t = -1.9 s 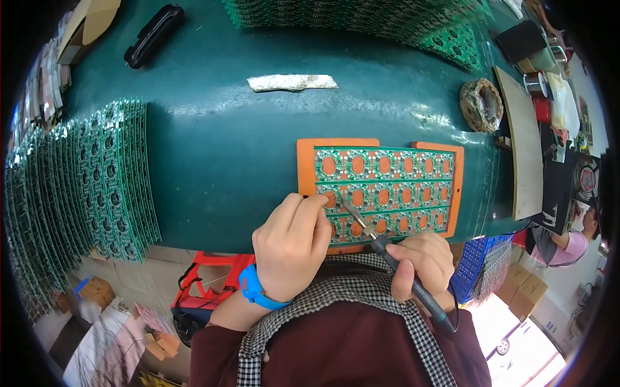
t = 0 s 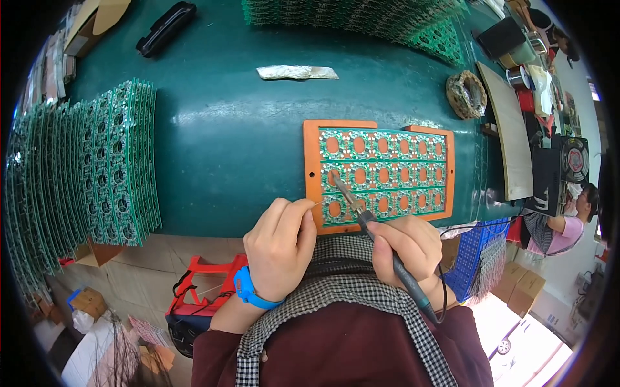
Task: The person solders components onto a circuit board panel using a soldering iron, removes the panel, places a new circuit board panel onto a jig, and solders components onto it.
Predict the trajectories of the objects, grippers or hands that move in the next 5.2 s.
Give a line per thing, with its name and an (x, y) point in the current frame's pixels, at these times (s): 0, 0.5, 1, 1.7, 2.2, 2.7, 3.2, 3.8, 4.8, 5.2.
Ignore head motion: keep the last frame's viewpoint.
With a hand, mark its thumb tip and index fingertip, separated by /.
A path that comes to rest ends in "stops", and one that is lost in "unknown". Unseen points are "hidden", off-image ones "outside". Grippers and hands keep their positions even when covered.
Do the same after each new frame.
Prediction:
soldering iron: (377, 235) (392, 261) (389, 260) (380, 264) (377, 264) (384, 238) (392, 224) (382, 207) (478, 152) (460, 33)
green circuit board panel: (384, 175) (384, 175) (384, 175) (384, 175) (384, 175) (384, 175) (384, 175) (384, 175) (388, 174) (411, 173)
right hand: (379, 235)/(376, 225) (397, 263)/(394, 254) (390, 260)/(387, 250) (383, 266)/(380, 259) (379, 266)/(376, 258) (383, 235)/(383, 224) (393, 224)/(394, 213) (378, 206)/(378, 194) (462, 148)/(470, 132) (458, 39)/(457, 29)

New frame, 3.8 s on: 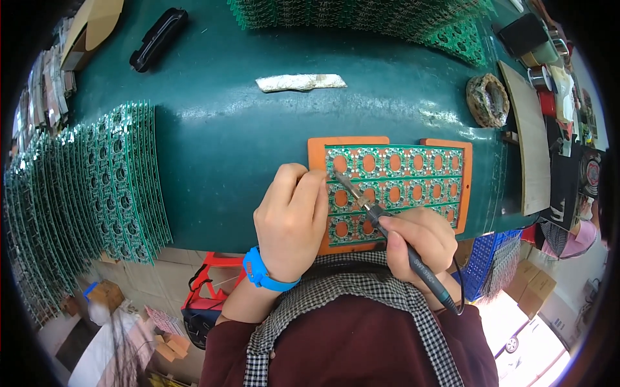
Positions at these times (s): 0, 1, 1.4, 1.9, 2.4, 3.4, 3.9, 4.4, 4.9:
soldering iron: (388, 230) (495, 163) (479, 29) (483, 29) (548, 73) (499, 184) (493, 189) (472, 146) (435, 135)
green circuit board panel: (394, 193) (404, 194) (430, 207) (89, 226) (97, 210) (104, 196) stops
green circuit board panel: (458, 41) (458, 41) (458, 41) (450, 16) (526, 32) (428, 183) (401, 191) (400, 192) (389, 192)
left hand: (316, 182)/(320, 175) (319, 197)/(313, 206) (342, 214)/(322, 203) (134, 251)/(126, 261) (131, 229)/(133, 245) (134, 268)/(134, 261) (337, 235)/(347, 216) (326, 179)/(334, 155) (338, 198)/(351, 175)
right hand: (385, 229)/(385, 218) (480, 157)/(489, 142) (477, 34)/(476, 24) (469, 24)/(478, 17) (543, 59)/(556, 56) (475, 209)/(477, 212) (470, 204)/(478, 198) (456, 172)/(458, 152) (422, 172)/(418, 147)

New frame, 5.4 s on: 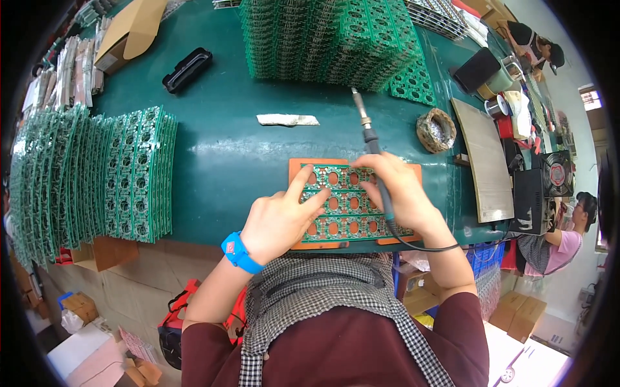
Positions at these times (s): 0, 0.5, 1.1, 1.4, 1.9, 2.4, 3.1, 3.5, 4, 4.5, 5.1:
soldering iron: (375, 155) (381, 158) (396, 161) (424, 162) (440, 186) (421, 186) (490, 233) (515, 283) (441, 202) (448, 207) (491, 242)
gray wooden board: (486, 160) (486, 160) (486, 160) (486, 160) (486, 160) (486, 160) (488, 166) (503, 189) (354, 211) (357, 210) (482, 169)
left hand: (314, 214)/(324, 194) (313, 216)/(328, 193) (308, 220)/(328, 194) (307, 214)/(317, 194) (298, 213)/(303, 198) (299, 233)/(307, 217) (243, 229)/(248, 207) (249, 221)/(252, 192) (271, 208)/(261, 181) (274, 207)/(269, 181) (261, 218)/(270, 221)
right hand: (367, 184)/(359, 164) (368, 186)/(366, 168) (385, 188)/(379, 171) (414, 187)/(412, 169) (423, 194)/(423, 177) (411, 211)/(411, 192) (496, 214)/(499, 224) (515, 263)/(520, 266) (431, 204)/(434, 201) (433, 211)/(439, 207) (497, 220)/(506, 225)

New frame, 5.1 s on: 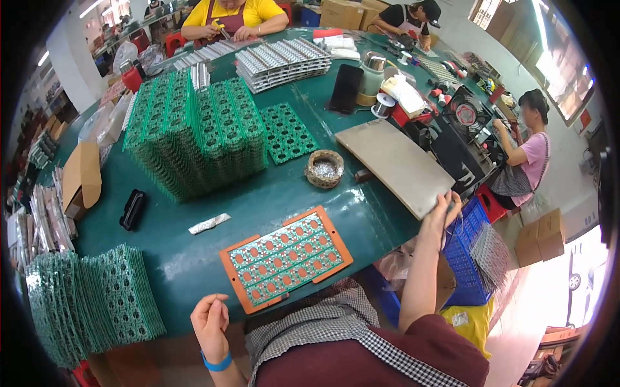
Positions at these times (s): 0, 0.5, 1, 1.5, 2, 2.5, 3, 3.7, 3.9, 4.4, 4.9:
soldering iron: (448, 215) (417, 230) (367, 234) (363, 234) (360, 236) (367, 238) (360, 235) (369, 238) (370, 239) (367, 251) (383, 265)
gray wooden board: (397, 164) (378, 152) stops
left hand: (217, 299)/(225, 299) (196, 253)/(193, 249) (295, 237)/(299, 226) (307, 245)/(309, 226) (308, 247)/(312, 227) (307, 247)/(310, 232) (308, 246)/(311, 228) (309, 250)/(310, 238) (311, 253)/(312, 243) (319, 258)/(320, 244) (324, 269)/(328, 259)
right hand: (440, 194)/(453, 191) (422, 237)/(420, 217) (363, 240)/(366, 226) (361, 231)/(361, 227) (356, 236)/(356, 229) (368, 235)/(363, 227) (358, 232)/(353, 225) (369, 232)/(365, 229) (371, 235)/(366, 232) (366, 250)/(364, 245) (384, 261)/(379, 260)

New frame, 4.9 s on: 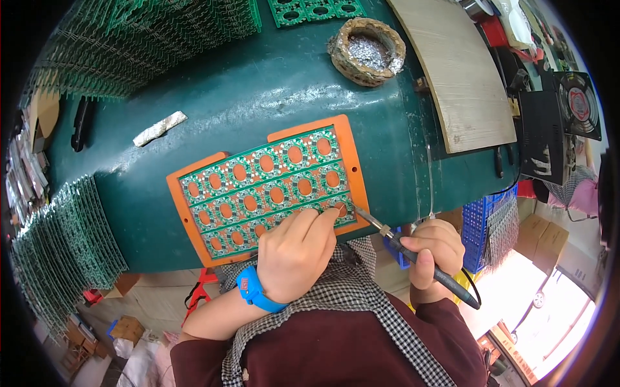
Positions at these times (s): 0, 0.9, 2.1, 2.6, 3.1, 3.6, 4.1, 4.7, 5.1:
soldering iron: (410, 253) (393, 260) (398, 236) (403, 239) (407, 223) (391, 231) (395, 210) (390, 202) (369, 201)
left hand: (324, 222)/(333, 211) (315, 227)/(319, 222) (297, 203)/(303, 195) (306, 202)/(306, 196) (305, 203)/(309, 193) (307, 204)/(312, 194) (297, 186)/(299, 174) (295, 175)/(299, 164) (290, 177)/(293, 159)
right hand: (414, 251)/(407, 240) (398, 258)/(391, 250) (406, 230)/(402, 222) (412, 235)/(405, 227) (404, 222)/(404, 212) (394, 225)/(389, 217) (399, 205)/(394, 197) (388, 196)/(386, 188) (369, 195)/(366, 185)

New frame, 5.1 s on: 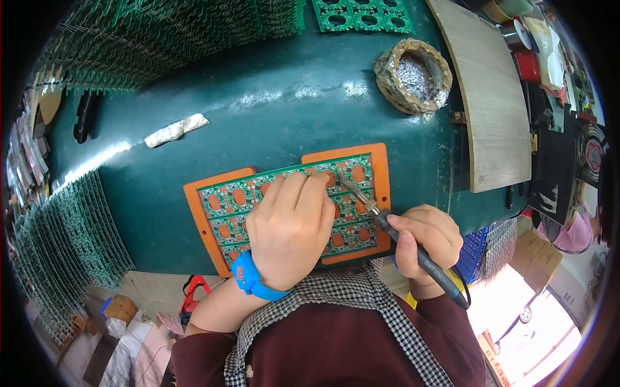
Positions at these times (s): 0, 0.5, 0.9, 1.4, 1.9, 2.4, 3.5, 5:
soldering iron: (395, 232) (399, 260) (402, 270) (400, 283) (393, 282) (387, 288) (384, 266) (378, 268)
left hand: (318, 196)/(324, 179) (318, 219)/(325, 210) (314, 225)/(321, 216) (322, 244)/(329, 239) (323, 244)/(328, 236) (308, 249)/(312, 245) (305, 223)/(308, 219) (294, 219)/(294, 206)
right hand: (396, 226)/(395, 217) (403, 257)/(398, 249) (405, 267)/(401, 259) (404, 282)/(400, 275) (398, 281)/(393, 273) (391, 285)/(387, 278) (391, 262)/(385, 254) (383, 267)/(378, 255)

